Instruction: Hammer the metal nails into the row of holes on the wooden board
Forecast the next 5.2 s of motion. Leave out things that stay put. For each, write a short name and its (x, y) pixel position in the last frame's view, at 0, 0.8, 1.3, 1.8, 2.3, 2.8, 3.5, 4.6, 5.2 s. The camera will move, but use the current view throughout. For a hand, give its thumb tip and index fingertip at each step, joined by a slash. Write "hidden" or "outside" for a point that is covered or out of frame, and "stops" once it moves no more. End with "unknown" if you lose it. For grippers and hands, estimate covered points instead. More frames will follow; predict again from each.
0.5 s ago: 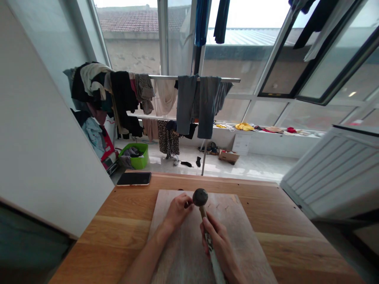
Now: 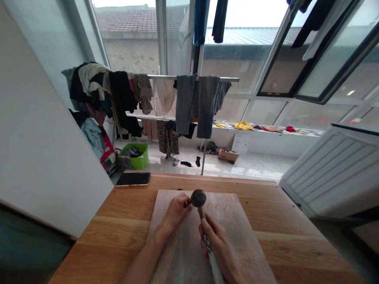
black rubber mallet: (198, 199) (221, 193) (235, 221) (235, 221) (235, 220) (201, 218) hidden (236, 227) (237, 228)
metal nail: hidden (209, 250) (194, 221) (184, 200) (182, 203) (182, 204) (186, 203) stops
metal nail: hidden (214, 238) (214, 238) (214, 238) (214, 238) (214, 238) (214, 238) (214, 238) (192, 215)
left hand: (191, 205)/(192, 208) (194, 212)/(194, 209) (211, 257)/(220, 252) (186, 200)/(189, 200) (186, 202)/(188, 203) (187, 203)/(188, 204) (186, 205)/(190, 198) (189, 208)/(191, 202) (219, 252)/(216, 255)
right hand: (202, 219)/(201, 230) (219, 216)/(216, 208) (238, 247)/(234, 236) (238, 245)/(235, 236) (238, 242)/(235, 232) (205, 242)/(203, 235) unknown

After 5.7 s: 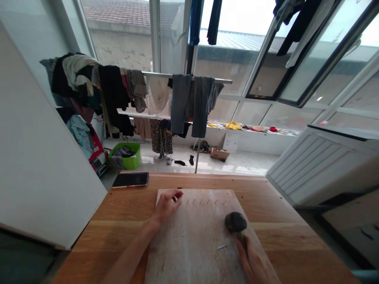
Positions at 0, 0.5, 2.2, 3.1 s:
black rubber mallet: (236, 222) (228, 218) hidden (229, 217)
left hand: (181, 199)/(184, 198) (180, 203)/(184, 200) (187, 205)/(187, 198) (235, 247)/(232, 240)
right hand: (239, 251)/(234, 240) (229, 241)/(227, 237) unknown

